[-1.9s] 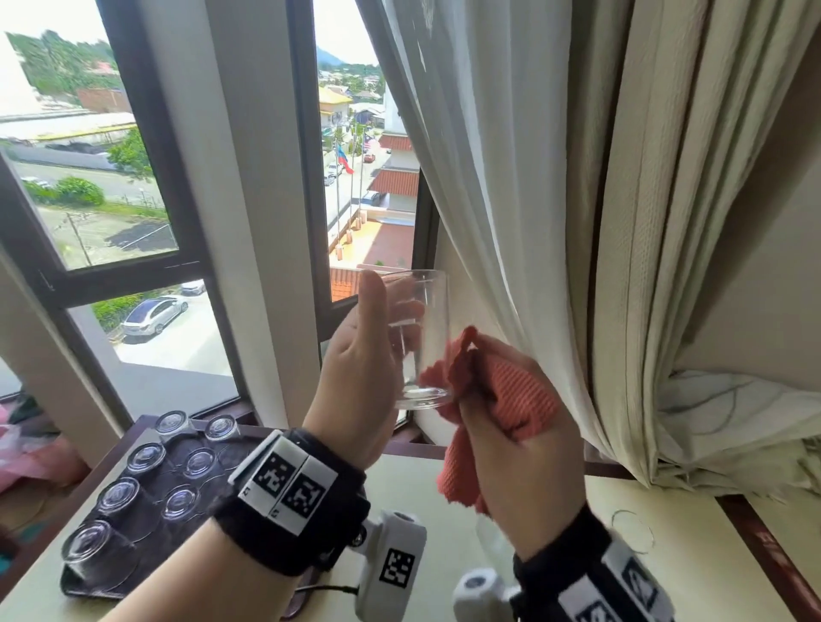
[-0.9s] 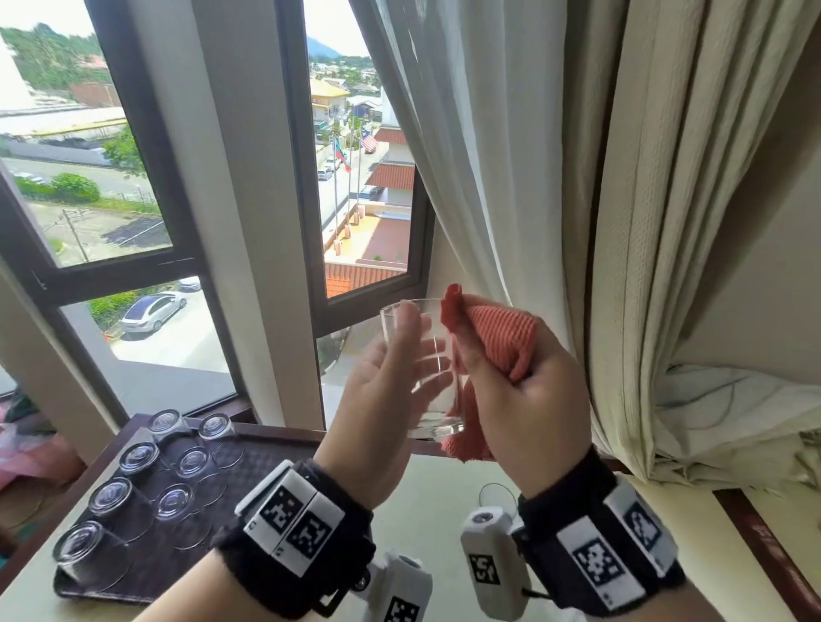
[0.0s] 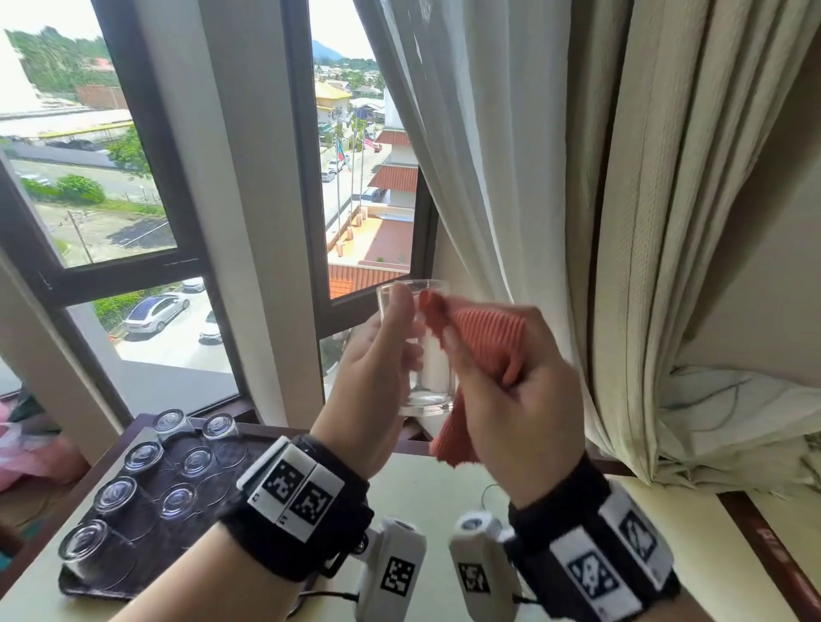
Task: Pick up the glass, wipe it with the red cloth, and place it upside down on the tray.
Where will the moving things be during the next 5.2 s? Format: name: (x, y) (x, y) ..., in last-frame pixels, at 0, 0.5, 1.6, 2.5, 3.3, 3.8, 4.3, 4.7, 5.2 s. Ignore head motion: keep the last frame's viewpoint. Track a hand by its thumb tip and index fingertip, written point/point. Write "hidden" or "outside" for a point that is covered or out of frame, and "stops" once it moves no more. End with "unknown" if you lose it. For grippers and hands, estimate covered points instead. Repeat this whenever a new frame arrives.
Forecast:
clear drinking glass: (417, 346) (412, 331) (416, 350) (415, 344) (412, 336) (413, 348) (421, 358) (434, 334) (437, 341)
red cloth: (477, 359) (470, 344) (494, 336) (471, 373) (478, 367) (478, 364) (487, 356) (515, 391) (498, 390)
left hand: (400, 290)/(445, 312) (381, 282)/(445, 300) (387, 295)/(444, 298) (391, 293)/(433, 302) (371, 289)/(429, 287) (385, 289)/(430, 302) (408, 306)/(441, 307) (441, 309)/(437, 290) (464, 353)/(406, 325)
right hand: (446, 329)/(455, 330) (442, 316)/(448, 319) (467, 296)/(464, 321) (444, 350)/(449, 338) (458, 327)/(455, 353) (456, 329)/(460, 350) (466, 319)/(461, 330) (507, 352)/(497, 331) (520, 338)/(515, 326)

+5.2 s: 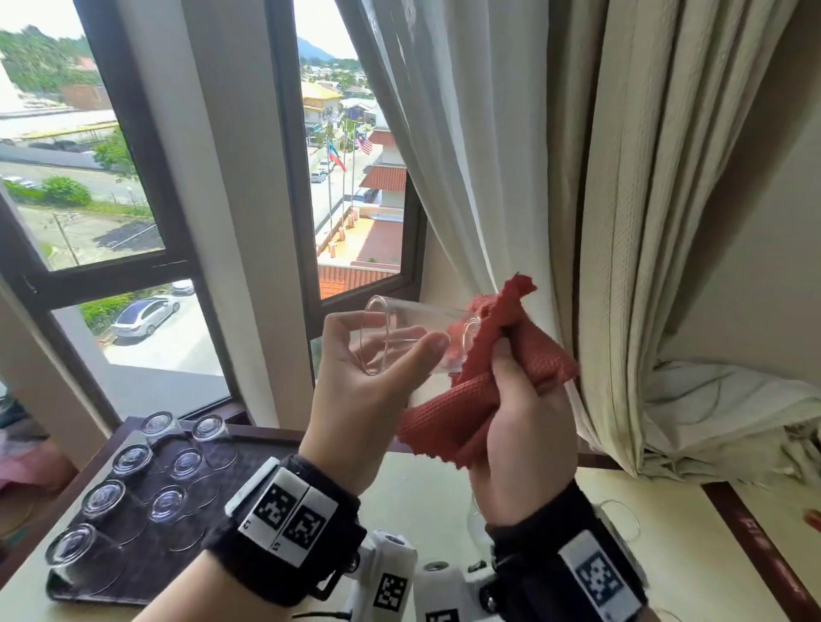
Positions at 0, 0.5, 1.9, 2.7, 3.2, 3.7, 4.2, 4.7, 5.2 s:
clear drinking glass: (421, 337) (423, 330) (457, 372) (379, 319) (404, 353) (402, 373) (395, 366) (388, 368) (376, 367)
red cloth: (481, 385) (461, 398) (502, 406) (404, 393) (397, 477) (426, 405) (395, 477) (398, 467) (368, 487)
left hand: (447, 349)/(391, 323) (442, 352)/(387, 314) (486, 423)/(441, 368) (340, 318)/(425, 326) (426, 388)/(429, 382) (415, 385)/(416, 362) (407, 394)/(411, 365) (384, 393)/(409, 357) (378, 386)/(394, 369)
right hand: (502, 333)/(497, 322) (498, 346)/(465, 341) (532, 331)/(510, 328) (406, 433)/(401, 353) (377, 432)/(360, 420) (398, 445)/(404, 445) (389, 483)/(358, 452) (398, 511)/(354, 472) (358, 474)/(334, 468)

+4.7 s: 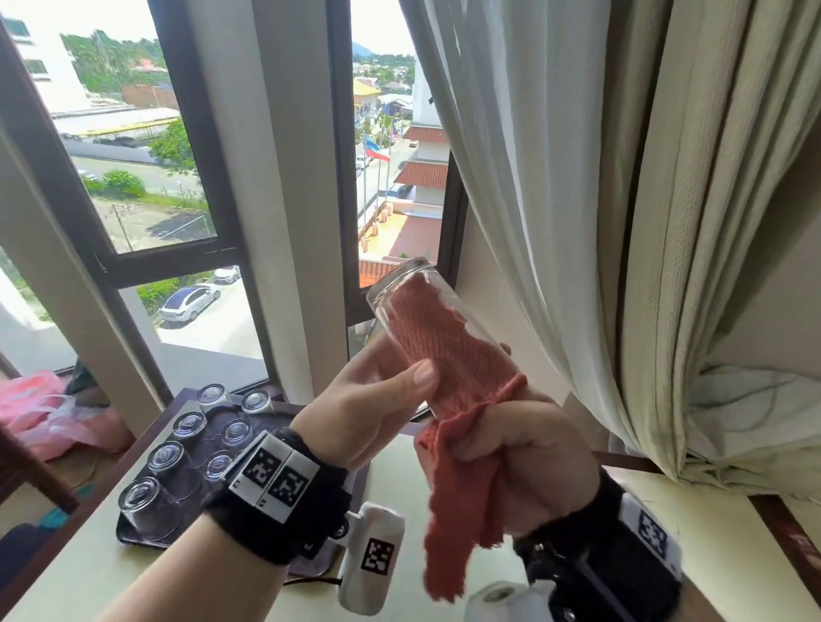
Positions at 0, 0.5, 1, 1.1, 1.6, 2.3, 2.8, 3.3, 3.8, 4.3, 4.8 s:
clear drinking glass: (444, 337) (431, 338) (390, 321) (394, 322) (417, 336) (410, 322) (416, 326) (433, 342) (441, 357) (450, 341) (452, 365)
red cloth: (455, 423) (421, 446) (426, 405) (429, 399) (404, 434) (426, 408) (457, 391) (428, 455) (454, 371) (472, 417) (455, 442)
left hand: (441, 359)/(463, 329) (434, 353)/(446, 341) (384, 311)/(416, 314) (390, 318)/(418, 322) (430, 352)/(429, 336) (422, 316)/(431, 338) (424, 342)/(431, 322) (417, 306)/(437, 305) (439, 328)/(433, 337) (428, 311)/(448, 292) (435, 331)/(436, 342)
right hand: (454, 462)/(415, 425) (412, 434)/(390, 426) (395, 414)/(375, 370) (391, 421)/(371, 364) (380, 425)/(366, 353) (395, 374)/(397, 366) (443, 343)/(438, 343) (389, 413)/(386, 354) (440, 426)/(440, 423) (433, 419)/(414, 362) (445, 423)/(418, 363)

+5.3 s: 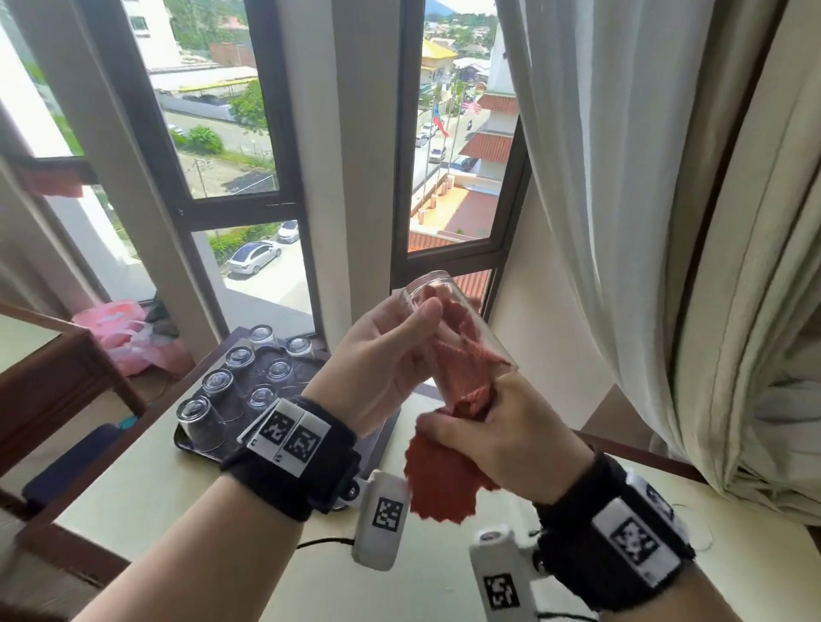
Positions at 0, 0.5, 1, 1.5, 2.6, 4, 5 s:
clear drinking glass: (455, 336) (385, 321) (302, 321) (234, 405) (259, 440) hidden (279, 460)
red cloth: (449, 442) (388, 338) (304, 359) (308, 421) (346, 503) outside (641, 423)
clear drinking glass: hidden (509, 466) (509, 466) (509, 466) (509, 466) (532, 477) (587, 364)
left hand: (439, 310)/(451, 308) (373, 291)/(371, 297) (256, 301)/(277, 281) (226, 398)/(207, 363) (262, 443)/(244, 412) (543, 487)/(547, 445) (593, 383)/(563, 326)
right hand: (422, 415)/(421, 380) (396, 417)/(389, 400) (284, 317)/(266, 311) (289, 425)/(297, 432) (327, 483)/(340, 498) (640, 591)/(650, 599) (666, 393)/(653, 335)

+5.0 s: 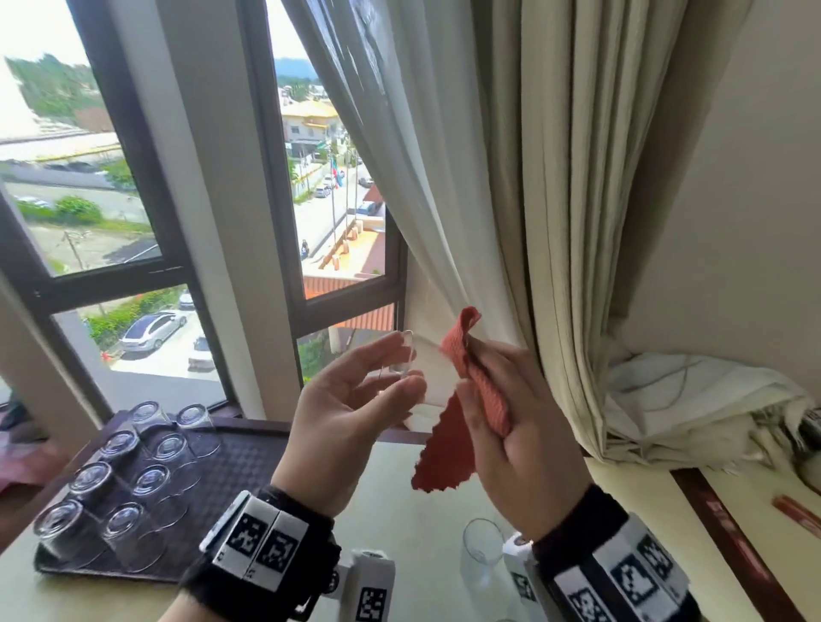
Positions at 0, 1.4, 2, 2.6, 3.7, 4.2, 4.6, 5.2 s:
red cloth: (459, 410) (435, 389) (402, 402) (440, 378) (407, 369) (392, 369) (421, 346) (389, 374)
clear drinking glass: (430, 372) (401, 346) (377, 388) (401, 400) (383, 396) (370, 379) (391, 375) (381, 366)
left hand: (419, 386)/(402, 343) (358, 308)/(369, 296) (347, 311)/(417, 350) (383, 311)/(433, 336) (345, 310)/(428, 327) (341, 295)/(421, 324) (344, 296)/(420, 315) (337, 309)/(424, 325)
right hand: (467, 381)/(460, 337) (443, 371)/(433, 325) (414, 422)/(405, 358) (431, 388)/(425, 317) (405, 399)/(406, 323) (399, 388)/(397, 317) (419, 352)/(417, 288) (402, 365)/(404, 295)

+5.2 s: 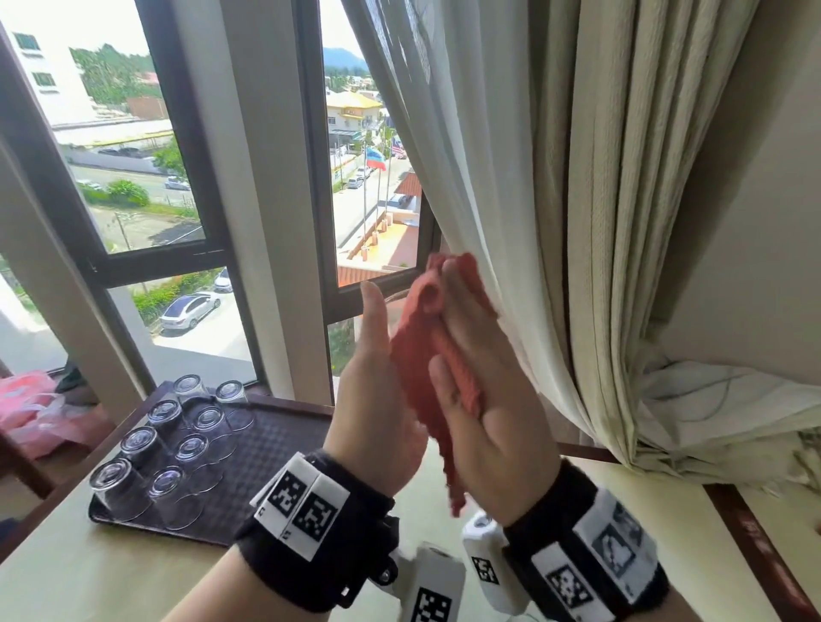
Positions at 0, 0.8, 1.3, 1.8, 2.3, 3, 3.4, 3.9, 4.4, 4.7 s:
red cloth: (430, 359) (427, 413) (428, 423) (405, 435) (404, 425) (461, 376) (441, 385) (441, 401) (439, 413) (427, 383)
clear drinking glass: (418, 352) (404, 340) (409, 341) (395, 341) (393, 331) (424, 343) (418, 328) (418, 330) (417, 337) hidden
left hand: (381, 294)/(464, 315) (371, 263)/(437, 300) (373, 276)/(428, 328) (361, 275)/(420, 309) (351, 268)/(434, 306) (392, 260)/(458, 297) (371, 270)/(435, 306) (386, 259)/(428, 297) (384, 265)/(429, 304) (389, 291)/(467, 312)
right hand: (443, 351)/(448, 283) (442, 403)/(430, 346) (445, 404)/(436, 348) (428, 428)/(430, 360) (429, 424)/(429, 352) (471, 343)/(437, 315) (457, 354)/(439, 320) (455, 385)/(443, 338) (453, 392)/(439, 346) (443, 359)/(450, 291)

